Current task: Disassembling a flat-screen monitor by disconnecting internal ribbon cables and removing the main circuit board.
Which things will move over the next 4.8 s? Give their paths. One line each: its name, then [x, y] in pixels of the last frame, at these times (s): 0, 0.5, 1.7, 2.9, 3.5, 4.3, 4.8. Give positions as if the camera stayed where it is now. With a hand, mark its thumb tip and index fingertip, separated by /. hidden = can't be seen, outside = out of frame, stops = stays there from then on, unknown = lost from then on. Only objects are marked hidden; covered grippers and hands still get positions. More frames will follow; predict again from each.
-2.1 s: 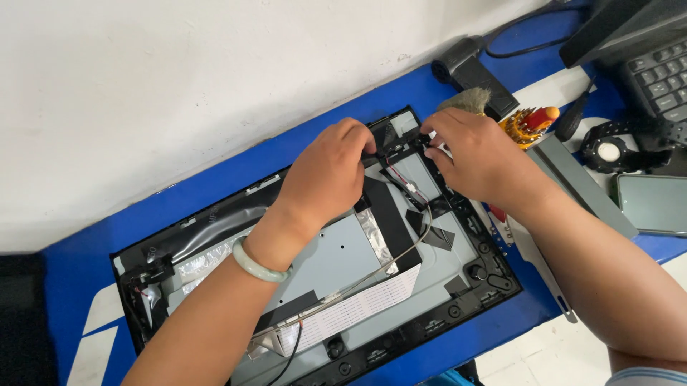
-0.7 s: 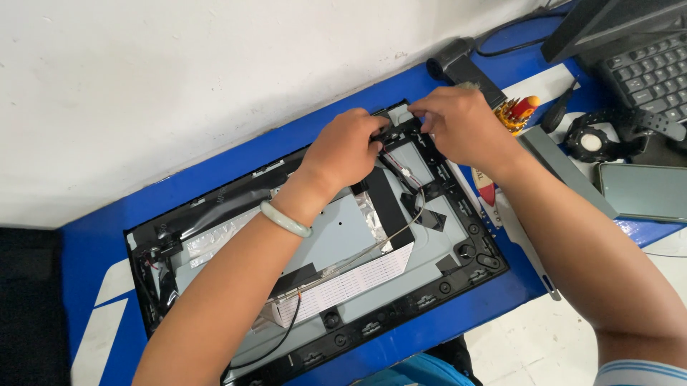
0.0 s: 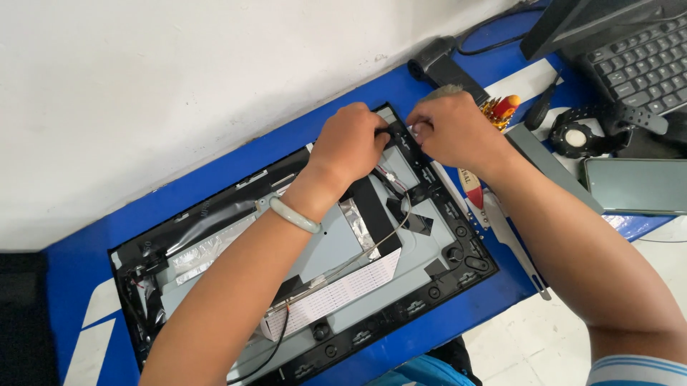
opened flat-screen monitor: [304, 266] [304, 262] [312, 272] [314, 275] [315, 275] [315, 276] [308, 277]
small black plastic bracket: [389, 131] [389, 130] [404, 167] [411, 179] [403, 183] [391, 197] [389, 197]
left hand: [382, 132]/[382, 124] [386, 133]/[385, 126] [399, 166]/[401, 159] [408, 180]/[407, 176] [399, 179]/[408, 174] [362, 177]/[375, 165] [371, 188]/[377, 185]
right hand: [417, 127]/[409, 125] [413, 139]/[416, 138] [424, 177]/[435, 188] [423, 153]/[427, 161] [424, 153]/[420, 151] [423, 151]/[418, 147] [416, 169]/[407, 167]

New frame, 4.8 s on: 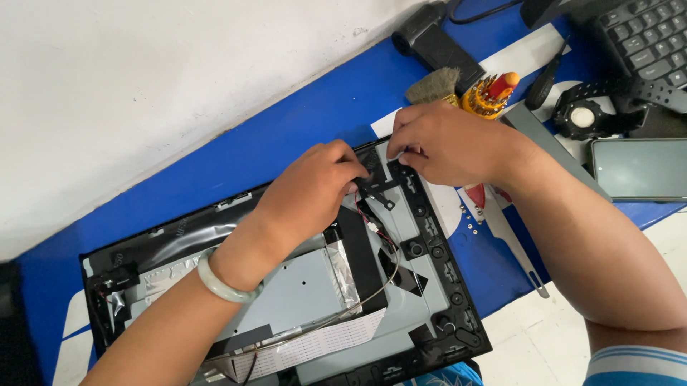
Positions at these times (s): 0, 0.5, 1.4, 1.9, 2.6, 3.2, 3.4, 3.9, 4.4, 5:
opened flat-screen monitor: [288, 281] [282, 281] [284, 280] [293, 278] [297, 280] [296, 279] [285, 284] [250, 292] stops
grey metal circuit board housing: [266, 295] [266, 295] [266, 295] [266, 295] [266, 295] [266, 295] [266, 295] [262, 294] [268, 269] [234, 280]
small black plastic bracket: [372, 192] [374, 191] [374, 192] [386, 187] [384, 188] [381, 189] [354, 180] stops
left hand: [353, 182]/[360, 178] [356, 181]/[364, 172] [353, 182]/[362, 176] [389, 171]/[389, 159] [391, 169]/[398, 164] [378, 178]/[384, 164] [285, 217]/[294, 208] [250, 346]/[211, 278] [216, 335]/[186, 267] [115, 275]/[123, 260]
right hand: [403, 158]/[393, 156] [396, 169]/[390, 165] [387, 162]/[392, 166] [418, 143]/[413, 138] [417, 148]/[411, 138] [414, 156]/[417, 145] [394, 144]/[397, 141] [321, 349]/[271, 267] [336, 287]/[277, 231] [228, 320]/[187, 284]

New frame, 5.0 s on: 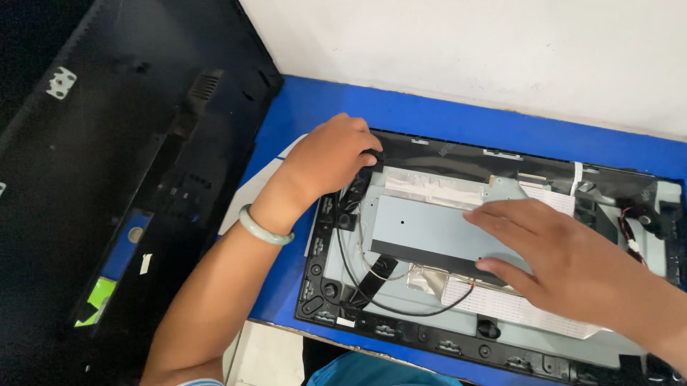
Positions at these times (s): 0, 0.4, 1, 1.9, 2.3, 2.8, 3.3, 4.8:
opened flat-screen monitor: [505, 252] [505, 252] [504, 246] [503, 245] [502, 245] [490, 242] [485, 238] [469, 235]
left hand: [372, 159]/[379, 152] [369, 150]/[372, 144] [332, 141]/[344, 140] [326, 140]/[340, 139] [329, 142]/[339, 140] [327, 140]/[338, 140] [329, 141]/[341, 146] [336, 150]/[341, 145]
right hand: [487, 268]/[467, 215] [407, 174]/[400, 160] [385, 156]/[381, 151] [387, 159]/[377, 150] [385, 159]/[378, 151] [378, 163]/[382, 153] [384, 159]/[384, 154] [345, 225]/[357, 219]

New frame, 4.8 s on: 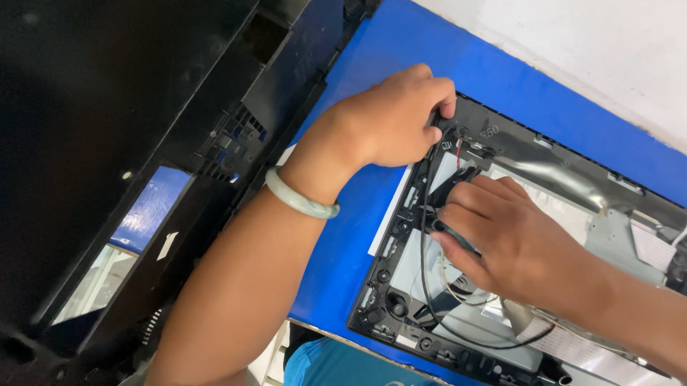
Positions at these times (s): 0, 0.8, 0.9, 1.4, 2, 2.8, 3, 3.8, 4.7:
opened flat-screen monitor: [574, 279] [569, 285] [570, 285] [570, 291] [587, 301] [582, 308] [582, 306] [583, 291] [580, 283]
left hand: [434, 130]/[441, 123] [422, 143]/[446, 122] [423, 144]/[445, 122] [426, 144]/[453, 118] [367, 255]/[378, 259] [394, 357]/[387, 289] [390, 363]/[384, 293] [409, 326]/[413, 314] [422, 350]/[405, 336]
right hand: [436, 237]/[452, 232] [437, 237]/[445, 227] [438, 235]/[448, 231] [434, 236]/[446, 229] [409, 322]/[404, 304] [404, 327]/[401, 318] [404, 323]/[400, 316] outside/[511, 369] [494, 383]/[509, 370]

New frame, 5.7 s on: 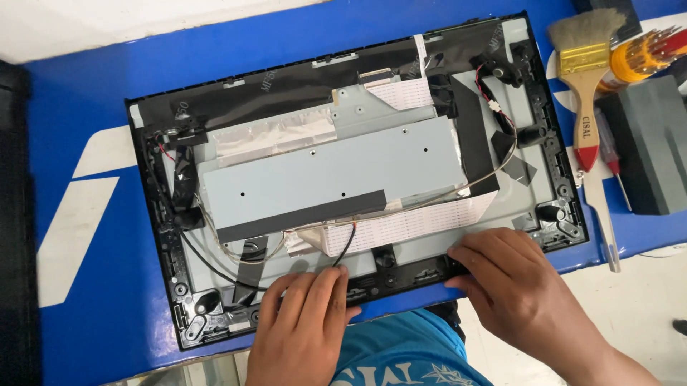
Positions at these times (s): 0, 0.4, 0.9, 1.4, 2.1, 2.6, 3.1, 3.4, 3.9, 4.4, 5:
thin grey cable: [413, 206] [413, 206] [413, 206] [413, 206] [413, 206] [413, 206] [413, 206] [413, 206] [391, 217] [389, 214] [380, 253]
left hand: [363, 307]/[341, 274] [360, 301]/[343, 284] [357, 310]/[342, 289] [366, 297]/[336, 292] [361, 304]/[337, 291] [254, 248]/[232, 146] [249, 244]/[226, 159] [251, 247]/[229, 159] [235, 243]/[230, 162] [249, 256]/[248, 195] [285, 266]/[296, 257]
right hand: [449, 280]/[452, 254] [445, 273]/[451, 258] [441, 275]/[452, 261] [440, 270]/[456, 264] [438, 268]/[452, 263] [441, 210]/[445, 114] [426, 205]/[416, 116] [415, 200]/[418, 124] [393, 235]/[398, 228] [392, 233]/[382, 217] [377, 290]/[359, 269]

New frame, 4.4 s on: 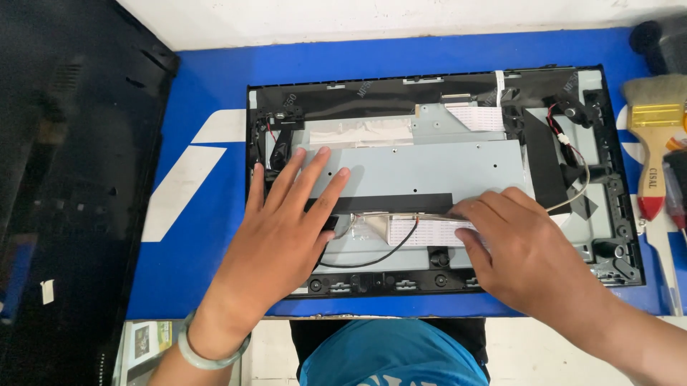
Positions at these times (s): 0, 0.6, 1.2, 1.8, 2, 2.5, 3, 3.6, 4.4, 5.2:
white flat ribbon cable: [442, 234] [442, 234] [442, 234] [442, 234] [465, 226] [414, 223] [454, 219] [425, 219] [417, 208] [463, 211]
thin grey cable: [456, 219] [445, 250] [450, 263] [454, 263] [444, 262] [434, 247] [443, 215] [428, 214] [437, 187] [465, 189]
thin black cable: [327, 265] [327, 265] [327, 265] [327, 265] [327, 265] [365, 253] [373, 247] [384, 249] [299, 241] [313, 241]
left hand: [328, 229]/[348, 173] [359, 243]/[370, 238] [384, 220]/[375, 229] [362, 222]/[369, 235] [358, 213]/[374, 222] [352, 211]/[370, 215] [360, 199]/[366, 210] [372, 202]/[367, 205] [394, 239]/[384, 228] [407, 213]/[384, 226]
right hand: [461, 232]/[454, 217] [440, 280]/[427, 257] [465, 264]/[454, 254] [475, 260]/[462, 246] [444, 245]/[423, 226] [428, 243]/[418, 225] [460, 231]/[464, 219] [426, 220]/[430, 221] [428, 222]/[435, 228] [507, 222]/[482, 221]

